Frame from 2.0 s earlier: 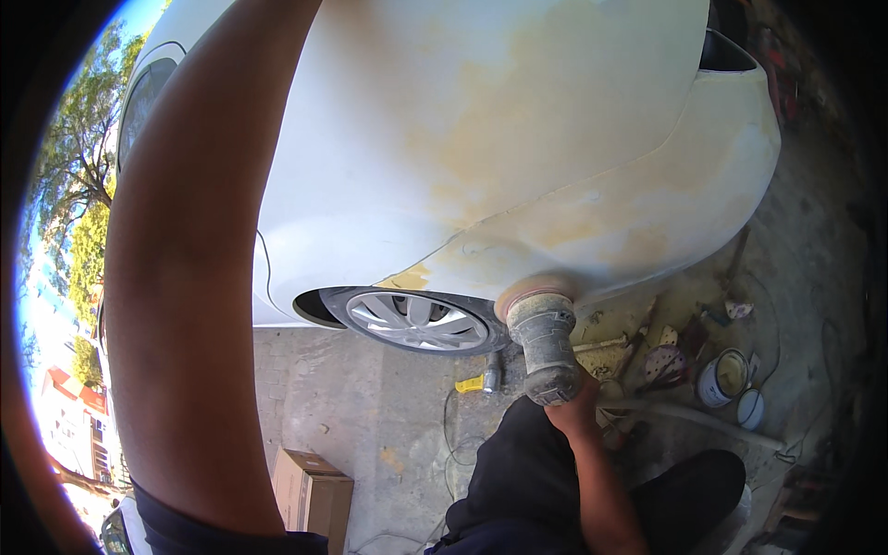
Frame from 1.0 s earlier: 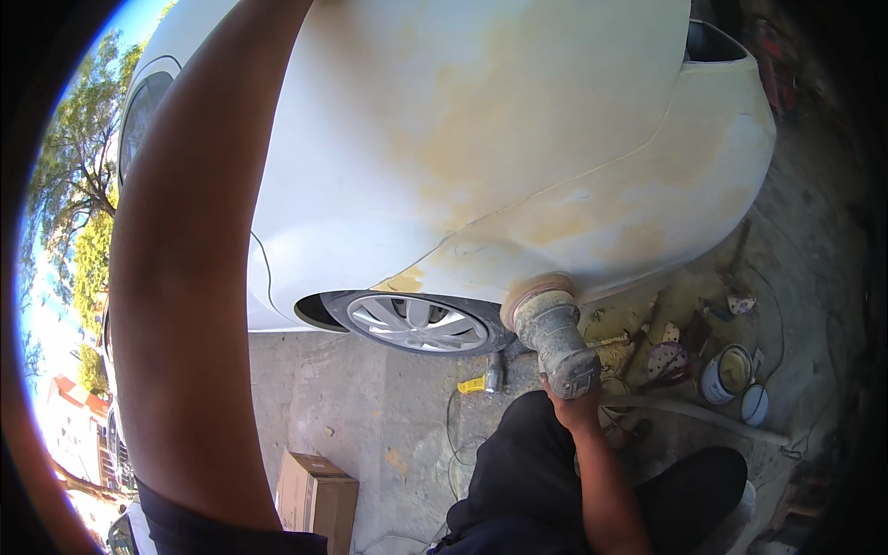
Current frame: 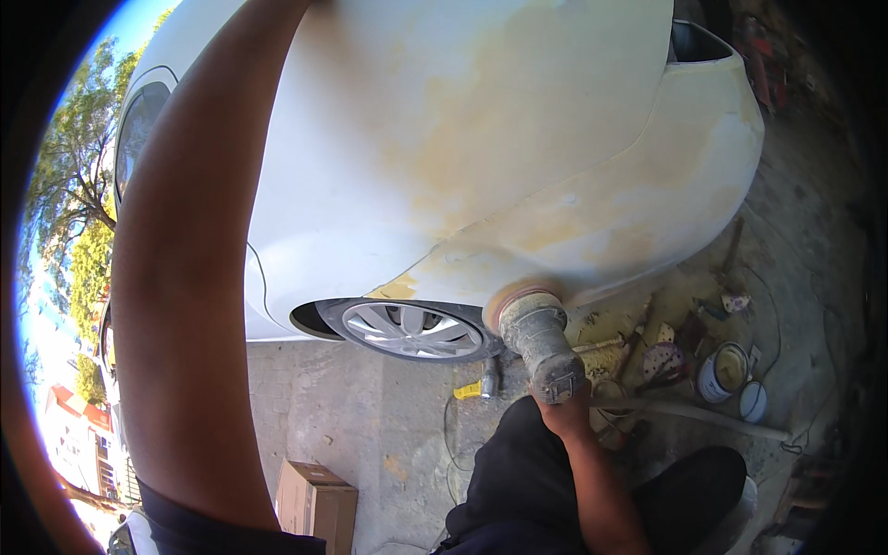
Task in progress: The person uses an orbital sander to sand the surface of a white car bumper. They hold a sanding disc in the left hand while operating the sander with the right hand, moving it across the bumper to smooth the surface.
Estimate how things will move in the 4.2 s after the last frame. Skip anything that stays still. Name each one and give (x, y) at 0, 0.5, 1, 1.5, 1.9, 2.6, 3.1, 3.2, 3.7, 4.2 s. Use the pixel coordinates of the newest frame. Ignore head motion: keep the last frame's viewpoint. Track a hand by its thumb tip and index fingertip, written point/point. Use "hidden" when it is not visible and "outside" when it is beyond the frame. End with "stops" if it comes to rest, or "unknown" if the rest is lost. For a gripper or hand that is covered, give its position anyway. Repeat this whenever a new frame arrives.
dusty grey orbital sander: (538, 339) (535, 338) (586, 308) (596, 297) (583, 306) (578, 280) (573, 285) (584, 294) (571, 278) (707, 212)
right hand: (529, 385)/(544, 367) (526, 386)/(539, 369) (563, 356)/(587, 334) (574, 344)/(593, 327) (564, 358)/(583, 334) (565, 346)/(582, 323) (557, 342)/(576, 324) (561, 347)/(581, 330) (559, 339)/(582, 316) (687, 270)/(695, 262)

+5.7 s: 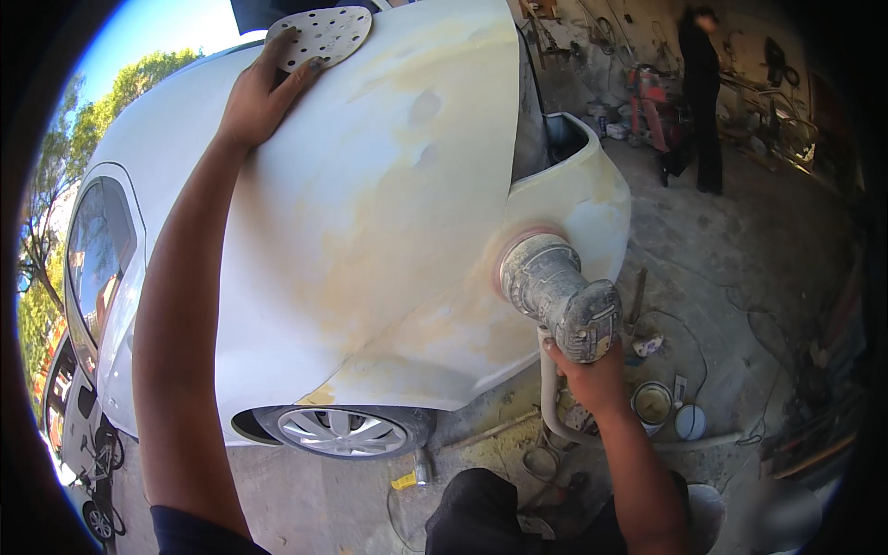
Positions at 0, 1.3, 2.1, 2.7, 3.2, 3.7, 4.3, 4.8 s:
dusty grey orbital sander: (556, 290) (635, 275) (562, 341) (509, 350) (413, 423) (367, 428) (343, 431) (333, 434)
round perforated sanding disc: (320, 36) (313, 44) (300, 42) (336, 109) (385, 473) (342, 453) (315, 454) (307, 456)
left hand: (311, 67)/(293, 32) (301, 70)/(286, 38) (284, 72)/(276, 43) (290, 113)/(260, 71) (430, 498)/(387, 480) (392, 466)/(367, 460) (362, 468)/(347, 457) (346, 470)/(344, 459)
right hand: (549, 346)/(562, 332) (628, 309)/(627, 310) (544, 379)/(548, 379) (501, 407)/(509, 393) (430, 469)/(434, 446) (397, 462)/(403, 448) (368, 475)/(375, 455) (364, 477)/(371, 459)

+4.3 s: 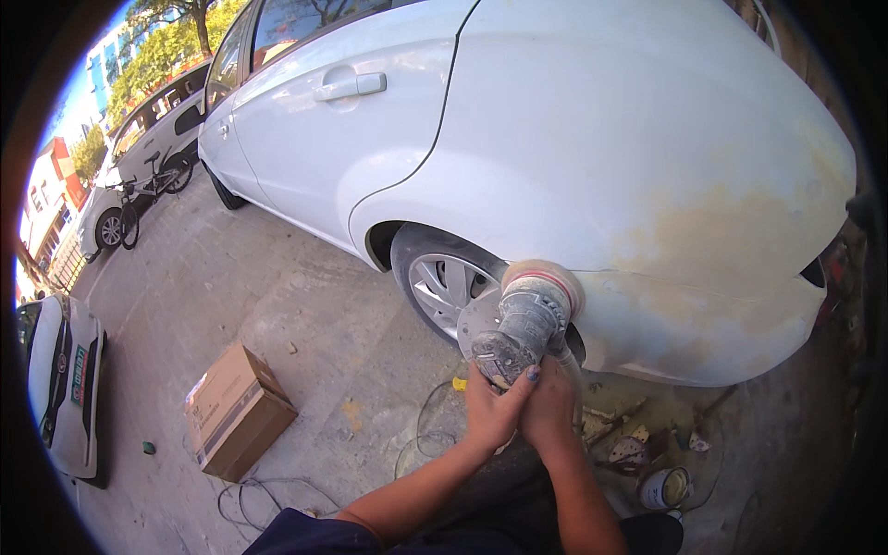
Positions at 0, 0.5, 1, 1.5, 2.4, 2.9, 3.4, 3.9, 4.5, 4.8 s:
dusty grey orbital sander: (527, 322) (507, 316) (499, 314) (509, 317) (511, 320) (531, 332) (527, 332) (534, 334) (520, 327) (530, 330)
round perforated sanding disc: (483, 322) (465, 317) (454, 315) (463, 318) (464, 320) (485, 324) (481, 324) (481, 335) (473, 330) (481, 324)
left hand: (531, 371)/(507, 346) (504, 360)/(495, 344) (498, 354)/(495, 341) (499, 358)/(493, 346) (503, 357)/(498, 347) (531, 377)/(512, 358) (532, 380)/(509, 358) (535, 386)/(502, 357) (522, 373)/(495, 349) (537, 384)/(505, 356)
right hand: (510, 376)/(531, 362) (496, 373)/(518, 362) (492, 373)/(512, 360) (492, 375)/(514, 364) (493, 377)/(515, 366) (513, 383)/(533, 375) (510, 382)/(529, 372) (519, 383)/(539, 373) (510, 379)/(529, 372) (517, 382)/(537, 374)

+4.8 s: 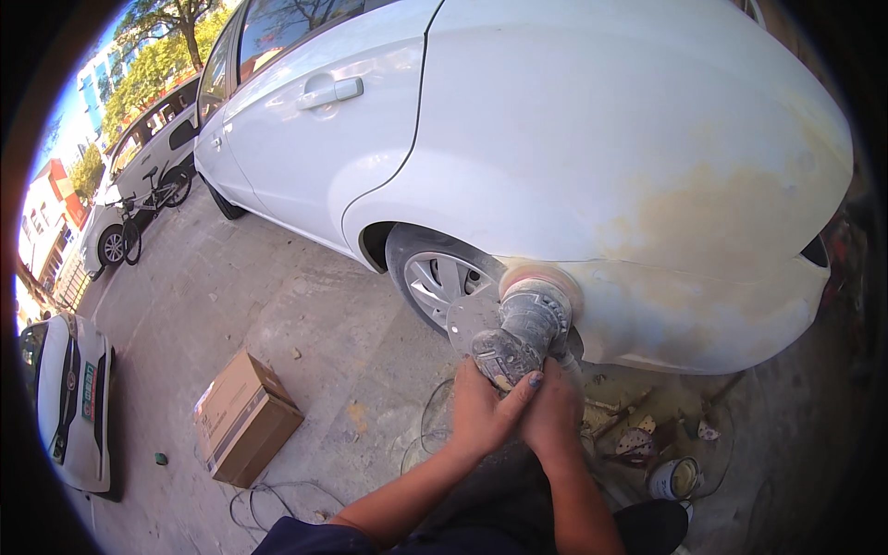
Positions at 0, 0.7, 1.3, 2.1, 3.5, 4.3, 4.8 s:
dusty grey orbital sander: (527, 325) (547, 325) (527, 329) (520, 320) (751, 355) (781, 362) (789, 367)
round perforated sanding disc: (476, 321) (489, 298) (474, 311) (470, 311) (797, 65) hidden hidden
left hand: (535, 380)/(502, 352) (567, 380)/(500, 330) (535, 387)/(492, 348) (518, 374)/(485, 344) (768, 133)/(788, 73) (780, 53)/(759, 23) (788, 58)/(759, 39)
right hand: (517, 379)/(537, 369) (521, 389)/(541, 375) (518, 383)/(536, 375) (510, 376)/(532, 368) (724, 384)/(726, 385) (758, 389)/(761, 388) (769, 390)/(769, 391)

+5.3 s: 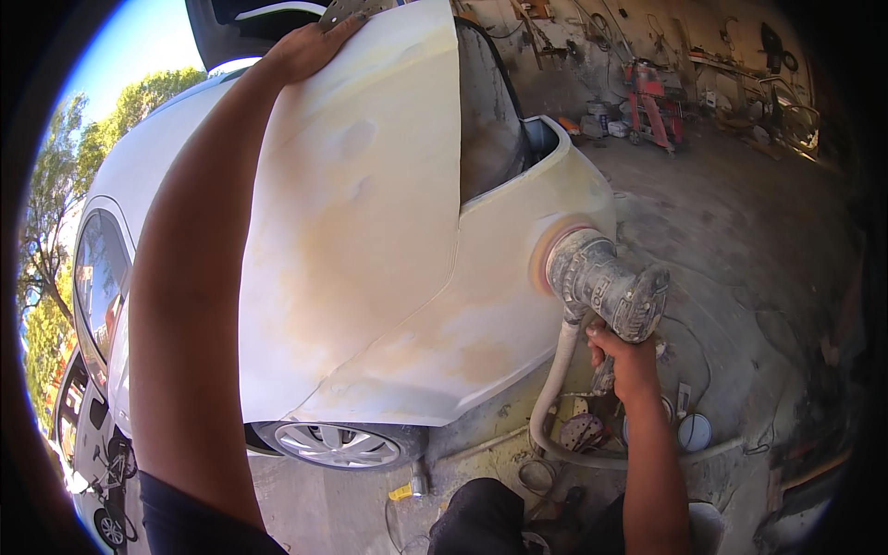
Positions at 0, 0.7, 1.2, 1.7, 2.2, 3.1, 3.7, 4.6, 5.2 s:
dusty grey orbital sander: (598, 276) (567, 260) (588, 243) (563, 307) (529, 327) (600, 271) (611, 282) (612, 259) (625, 259)
round perforated sanding disc: (352, 10) (359, 18) (360, 17) (348, 20) (327, 23) (355, 34) (346, 40) stops
left hand: (359, 23)/(342, 44) (381, 19)/(358, 15) (374, 18)/(348, 22) (367, 18)/(336, 30) (336, 31)/(319, 42) (360, 77)/(338, 54) (342, 84)/(330, 58) stops
right hand: (592, 331)/(599, 325) (558, 320)/(571, 314) (576, 300)/(585, 288) (549, 357)/(557, 354) (504, 389)/(521, 363) (598, 315)/(605, 317) (610, 329)/(615, 328) (617, 296)/(620, 296) (624, 297)/(630, 300)

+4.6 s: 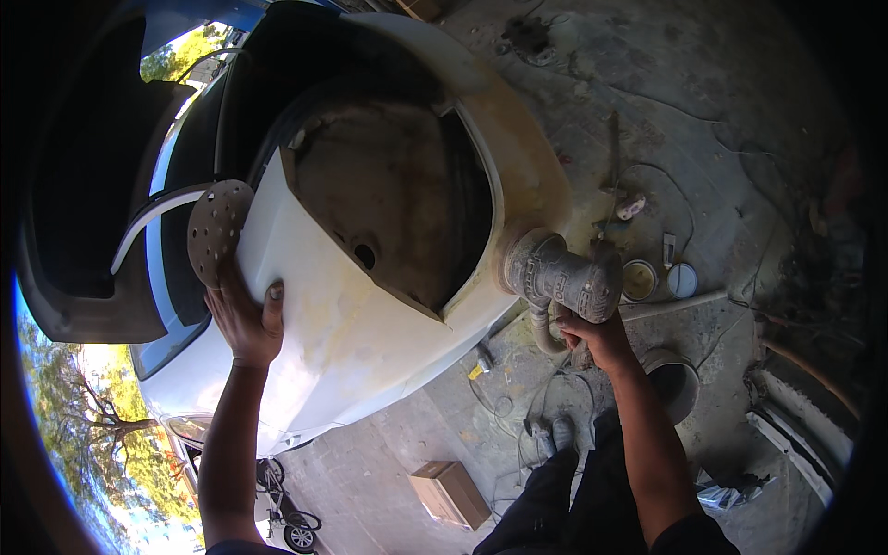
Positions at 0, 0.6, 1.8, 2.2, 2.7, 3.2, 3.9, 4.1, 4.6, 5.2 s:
dusty grey orbital sander: (559, 275) (570, 272) (564, 290) (559, 294) (563, 275) (565, 263) (570, 251) (589, 243) (584, 238) (588, 228)
right hand: (562, 322)/(567, 311) (567, 320)/(574, 316) (560, 340)/(565, 335) (555, 347)/(559, 340) (566, 321)/(572, 312) (571, 312)/(575, 303) (577, 301)/(581, 292) (590, 291)/(591, 283) (591, 288)/(592, 280) (592, 275)/(593, 270)

